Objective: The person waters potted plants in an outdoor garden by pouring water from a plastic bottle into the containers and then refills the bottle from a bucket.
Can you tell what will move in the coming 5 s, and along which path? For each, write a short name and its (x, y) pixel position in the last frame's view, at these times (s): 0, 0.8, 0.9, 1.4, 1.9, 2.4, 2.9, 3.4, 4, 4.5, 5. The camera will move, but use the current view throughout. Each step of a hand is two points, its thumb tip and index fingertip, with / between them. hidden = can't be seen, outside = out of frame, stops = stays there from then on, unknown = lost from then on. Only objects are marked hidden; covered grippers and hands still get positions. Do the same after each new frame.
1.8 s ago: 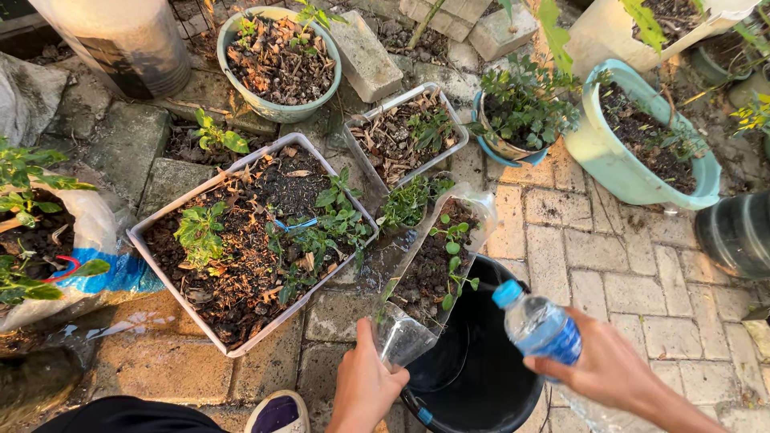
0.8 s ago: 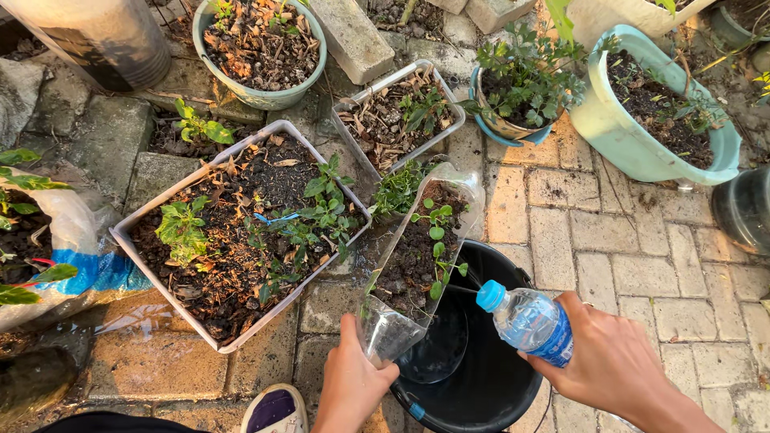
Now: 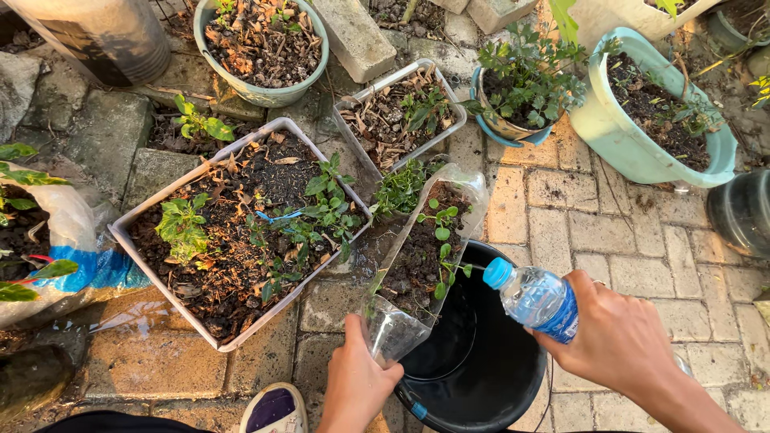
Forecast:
clear plastic water bottle with blue cap and label: (575, 321) (563, 325) (563, 321) (569, 302) (561, 306) (587, 332) (627, 398) outside outside outside outside
cut-open clear bottle planter with soil and seedlings: (423, 255) (423, 256) (424, 254) (423, 256) (425, 256) (413, 260) (467, 276) (526, 322) outside (228, 392) (218, 402)
left hand: (396, 367)/(364, 327) (397, 367)/(364, 325) (397, 368)/(363, 326) (400, 368)/(364, 324) (400, 367)/(366, 324) (390, 366)/(359, 330) (417, 384)/(394, 329) outside/(448, 349) outside outside outside
right hand: (533, 335)/(570, 287) (530, 341)/(559, 293) (533, 341)/(562, 293) (535, 318)/(568, 270) (529, 313)/(555, 245) (539, 312)/(563, 270) (567, 399)/(610, 355) outside outside/(506, 387) outside (285, 421)/outside

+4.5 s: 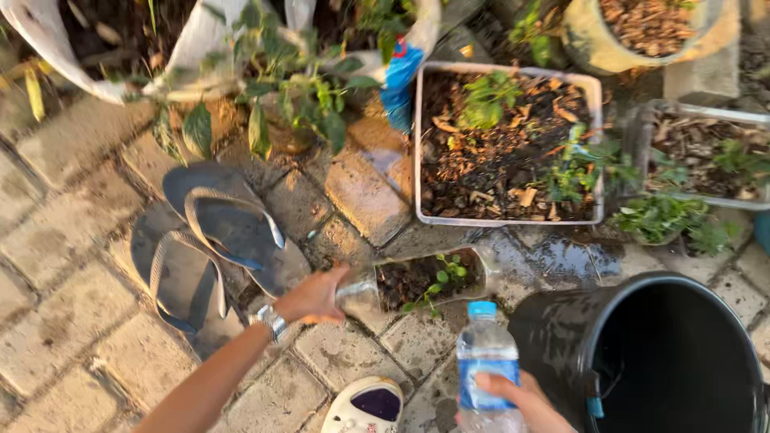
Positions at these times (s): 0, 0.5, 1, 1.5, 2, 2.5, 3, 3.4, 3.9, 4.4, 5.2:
clear plastic water bottle with blue cap and label: (488, 391) (458, 374) (456, 393) (457, 393) (463, 387) (452, 386) (442, 392) (445, 385) (443, 388) (439, 394) (444, 405)
left hand: (345, 324)/(351, 273) (399, 344)/(380, 319) (444, 361)/(441, 353) (445, 363)/(442, 353) (449, 355)/(453, 346) (457, 413)/(454, 354) (462, 422)/(456, 376) (466, 406)/(447, 354) (462, 410)/(445, 359) (457, 421)/(448, 377) outside/(457, 404)
right hand: (480, 370)/(471, 369) (481, 343)/(432, 344) (469, 371)/(457, 371) (466, 367)/(453, 369) (470, 361)/(461, 361) (438, 374)/(454, 358) (419, 364)/(430, 353) (428, 358)/(434, 348) (424, 361)/(431, 356) (417, 364)/(427, 357) (424, 372)/(437, 368)

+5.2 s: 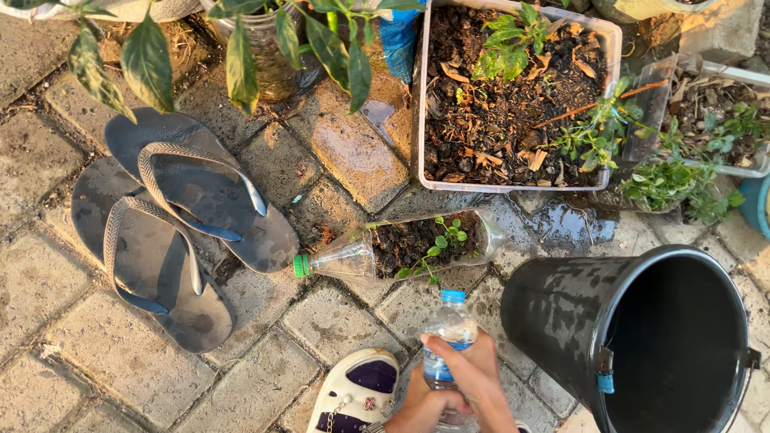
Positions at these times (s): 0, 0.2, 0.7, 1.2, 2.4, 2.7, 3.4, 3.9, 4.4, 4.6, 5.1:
clear plastic water bottle with blue cap and label: (449, 373) (438, 371) (452, 376) (466, 374) (471, 372) (478, 372) (479, 376) (475, 378) (479, 374) stops
left hand: (459, 406)/(462, 371) (447, 407)/(454, 388) (458, 404)/(465, 385) (472, 401)/(474, 376) (476, 395)/(483, 387) (483, 396)/(490, 387) (480, 401)/(488, 393) (473, 400)/(482, 395) (481, 398)/(489, 391) stops
right hand: (429, 339)/(441, 333) (415, 342)/(424, 340) (429, 342)/(437, 338) (447, 335)/(455, 332) (455, 332)/(461, 333) (464, 328)/(472, 328) (466, 334)/(475, 334) (460, 338)/(470, 340) (465, 334)/(475, 337) (466, 333)/(474, 337) (468, 328)/(475, 330)

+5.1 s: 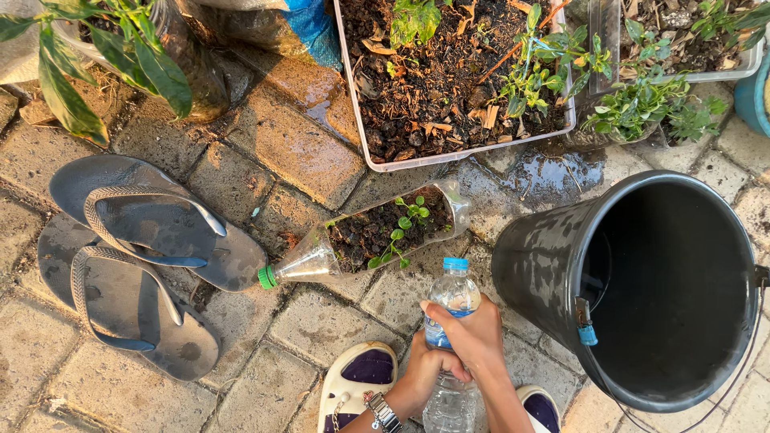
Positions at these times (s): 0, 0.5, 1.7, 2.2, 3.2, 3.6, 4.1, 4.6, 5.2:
clear plastic water bottle with blue cap and label: (451, 345) (446, 345) (428, 344) (423, 348) (416, 329) (404, 324) stops
left hand: (456, 368)/(464, 359) (451, 366)/(457, 357) (438, 368)/(445, 347) (434, 372)/(434, 350) (442, 344)/(413, 298) (431, 337)/(407, 286) (422, 338)/(399, 284) (417, 344)/(402, 289) (423, 351)/(405, 294)
right hand: (428, 306)/(439, 307) (422, 306)/(432, 307) (399, 301)/(408, 282) (393, 306)/(401, 299) (420, 351)/(434, 308) (411, 369)/(429, 321) (410, 373)/(416, 327) (465, 378)/(415, 336) (422, 354)/(446, 322)

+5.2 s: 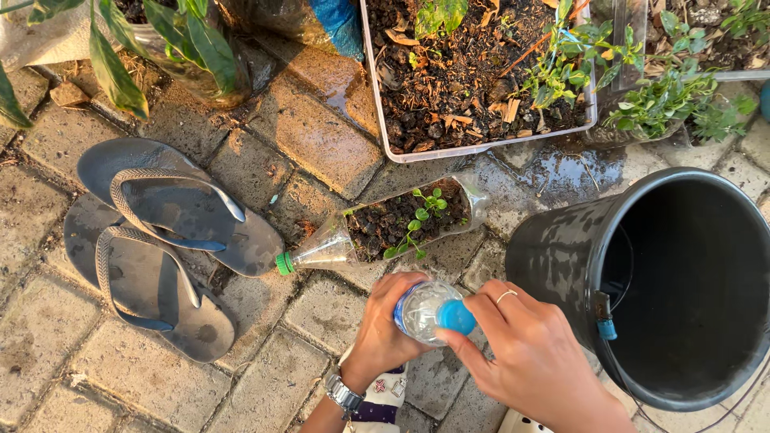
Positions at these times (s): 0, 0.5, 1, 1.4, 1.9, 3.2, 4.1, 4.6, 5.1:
clear plastic water bottle with blue cap and label: (425, 313) (428, 316) (442, 334) (448, 340) (443, 347) (438, 357) (428, 345) (427, 336) (428, 336)
left hand: (444, 338)/(428, 280) (450, 331)/(423, 283) (441, 294)/(454, 299) (440, 297)/(451, 304) (453, 318)/(448, 310) (432, 328)/(440, 325) (449, 323)/(420, 322) (442, 319)/(415, 311) (444, 316)/(417, 315)
right hand: (448, 337)/(473, 305) (441, 296)/(479, 315) (450, 281)/(444, 277) (437, 306)/(437, 297) (433, 307)/(435, 301) (402, 308)/(406, 304) (440, 296)/(434, 289) (431, 289)/(429, 283) (430, 279)/(424, 282)

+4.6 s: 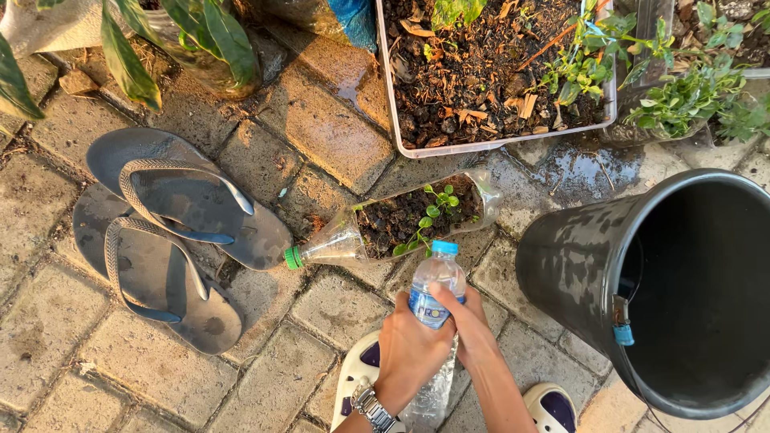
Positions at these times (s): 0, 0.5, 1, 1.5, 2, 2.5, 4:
clear plastic water bottle with blue cap and label: (432, 334) (433, 335) (437, 336) (440, 339) (443, 339) (433, 341) (420, 344)
left hand: (448, 318)/(421, 309) (450, 315)/(423, 313) (455, 319)/(426, 312) (454, 322)/(432, 312) (459, 322)/(435, 316) (448, 323)/(428, 315) (427, 324)/(415, 314)
right hand: (437, 287)/(435, 280) (437, 277)/(430, 280) (446, 281)/(439, 284) (444, 286)/(439, 289) (449, 285)/(445, 286) (433, 288)/(430, 291) (407, 290)/(411, 295)

